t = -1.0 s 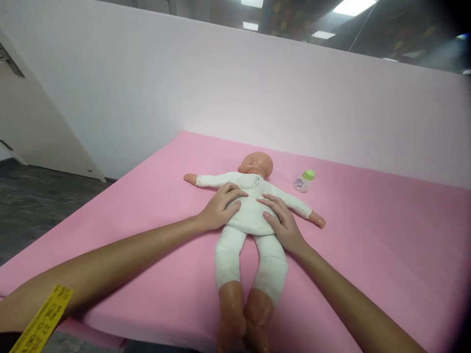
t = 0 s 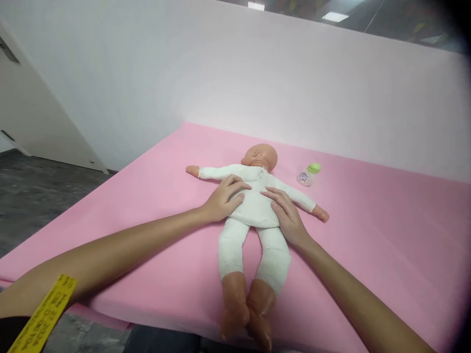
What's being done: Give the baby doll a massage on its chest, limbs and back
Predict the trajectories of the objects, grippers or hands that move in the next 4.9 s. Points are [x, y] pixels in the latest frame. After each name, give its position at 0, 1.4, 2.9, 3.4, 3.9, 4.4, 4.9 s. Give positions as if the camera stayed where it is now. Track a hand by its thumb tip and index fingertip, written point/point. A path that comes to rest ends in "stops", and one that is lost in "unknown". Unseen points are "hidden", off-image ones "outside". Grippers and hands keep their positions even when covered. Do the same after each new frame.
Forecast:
right hand: [274, 202]/[262, 193] [272, 202]/[261, 193] [270, 204]/[270, 200] [263, 210]/[261, 194] stops

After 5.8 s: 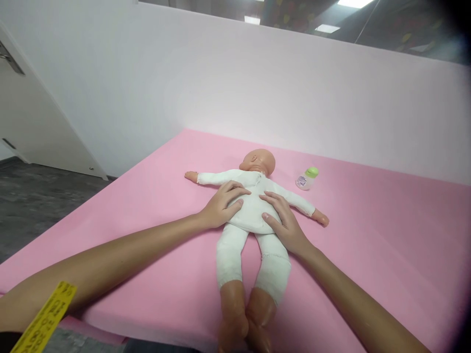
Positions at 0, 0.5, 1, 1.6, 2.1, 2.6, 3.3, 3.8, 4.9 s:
left hand: [243, 201]/[253, 195] [243, 201]/[253, 195] [243, 201]/[253, 195] [242, 201]/[253, 195] [243, 201]/[253, 195] [243, 201]/[253, 195] [244, 201]/[241, 201] [244, 201]/[254, 194] [244, 201]/[252, 190]

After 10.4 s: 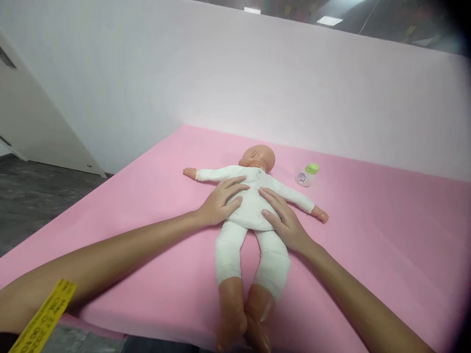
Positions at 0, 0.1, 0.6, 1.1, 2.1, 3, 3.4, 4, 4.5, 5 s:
left hand: [242, 197]/[251, 189] [242, 198]/[250, 190] [242, 197]/[252, 187] [242, 198]/[252, 191] [243, 197]/[250, 188] [243, 198]/[251, 193] [250, 207]/[257, 190] [249, 207]/[257, 191] unknown

